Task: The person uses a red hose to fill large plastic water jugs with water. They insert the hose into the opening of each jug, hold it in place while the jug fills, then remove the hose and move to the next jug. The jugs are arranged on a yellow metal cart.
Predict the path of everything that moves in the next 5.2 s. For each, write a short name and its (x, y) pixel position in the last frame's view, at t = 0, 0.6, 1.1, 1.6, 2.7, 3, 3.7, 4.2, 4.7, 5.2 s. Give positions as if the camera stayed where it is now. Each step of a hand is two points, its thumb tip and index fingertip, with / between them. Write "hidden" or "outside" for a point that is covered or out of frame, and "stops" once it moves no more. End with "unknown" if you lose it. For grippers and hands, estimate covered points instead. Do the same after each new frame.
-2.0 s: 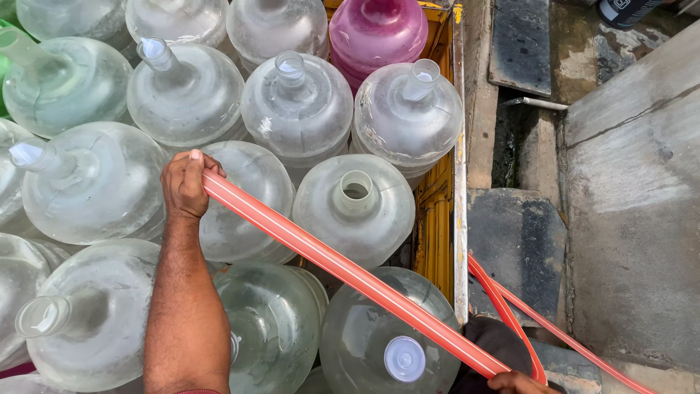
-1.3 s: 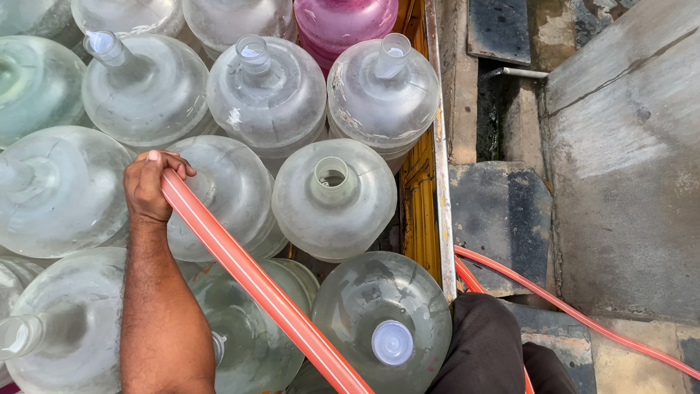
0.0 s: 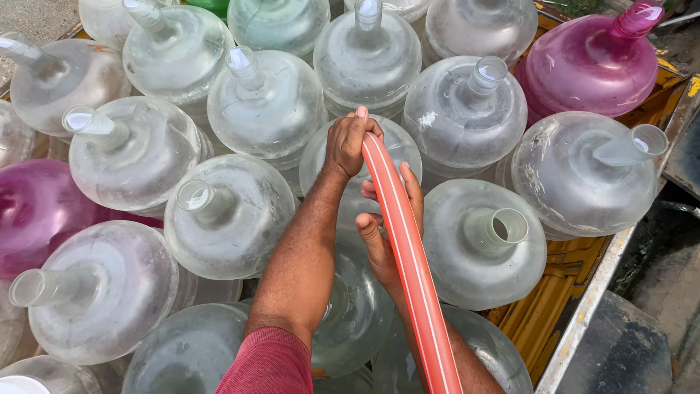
red hose with white stripes: (411, 257) (404, 249) (400, 251) (387, 256) stops
right hand: (363, 219)/(406, 168) (370, 212)/(396, 162) (356, 220)/(392, 164) (326, 240)/(381, 167) (332, 220)/(382, 165) (330, 221)/(362, 171) (334, 222)/(383, 167) stops

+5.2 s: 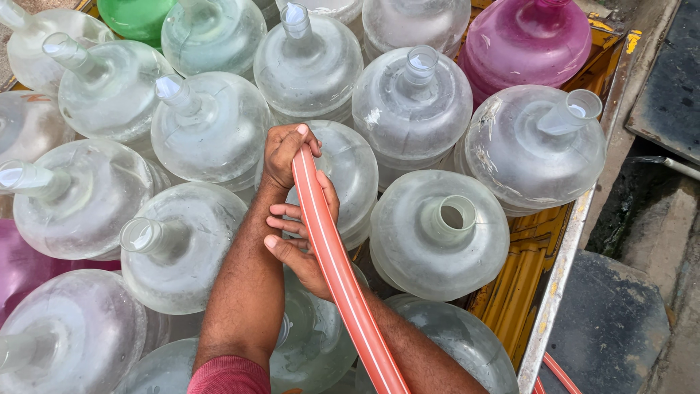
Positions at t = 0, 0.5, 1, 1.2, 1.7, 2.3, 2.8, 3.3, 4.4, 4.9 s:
right hand: (270, 239)/(317, 174) (269, 240)/(313, 174) (267, 242)/(313, 175) (265, 240)/(312, 171) (272, 233)/(315, 168) (277, 231)/(320, 170) (277, 234)/(320, 171) (274, 238)/(319, 169) (275, 237)/(319, 169) (274, 243)/(287, 203)

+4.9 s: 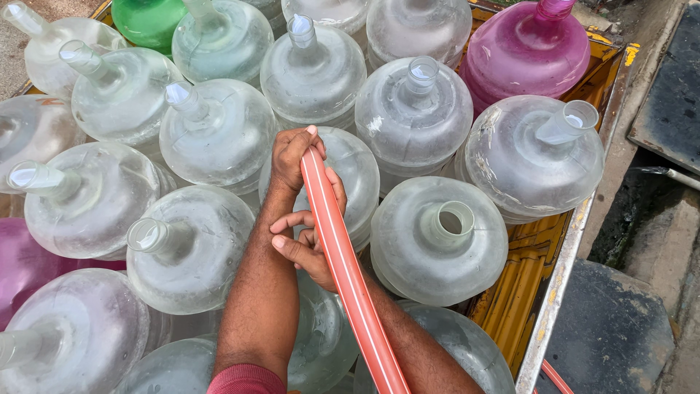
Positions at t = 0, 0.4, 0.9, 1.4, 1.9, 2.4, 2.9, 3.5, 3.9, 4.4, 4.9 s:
right hand: (281, 242)/(294, 204) (279, 237)/(299, 200) (281, 240)/(325, 175) (294, 246)/(303, 218) (298, 250)/(295, 234) (297, 245)/(329, 178) (299, 247)/(315, 190) (299, 247)/(322, 186) (288, 242)/(308, 201) (286, 243)/(312, 197) (292, 241)/(330, 174)

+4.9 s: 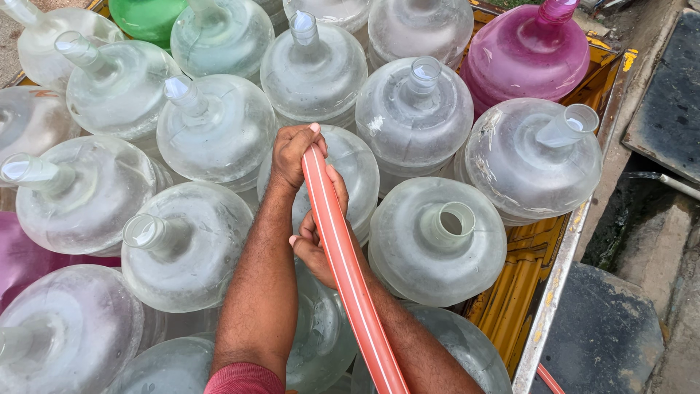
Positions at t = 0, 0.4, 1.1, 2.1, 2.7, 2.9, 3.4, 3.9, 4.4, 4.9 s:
right hand: (295, 238)/(334, 171) (292, 237)/(330, 175) (289, 237)/(304, 205) (287, 232)/(330, 166) (287, 231)/(330, 164) (287, 233)/(329, 167) (287, 232)/(331, 164) (289, 233)/(328, 172) (288, 232)/(332, 166) (288, 232)/(332, 165)

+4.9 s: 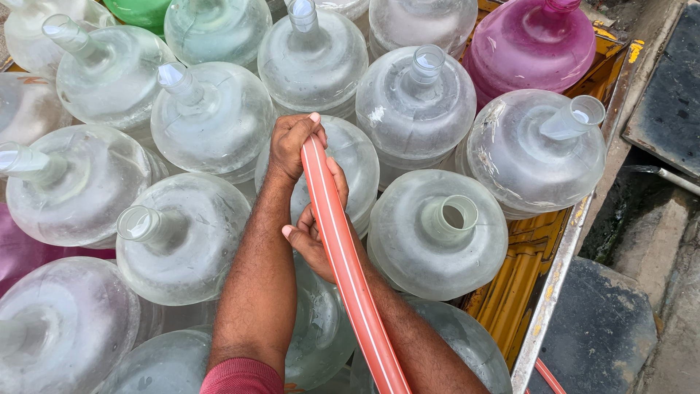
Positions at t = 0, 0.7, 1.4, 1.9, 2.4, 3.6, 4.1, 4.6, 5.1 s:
red hose with white stripes: (345, 262) (346, 262) (324, 264) (307, 260) (301, 257) (343, 258) stops
right hand: (288, 229)/(333, 161) (289, 229)/(333, 161) (278, 239)/(319, 161) (268, 253)/(307, 164) (265, 258)/(309, 165) (285, 224)/(338, 162) stops

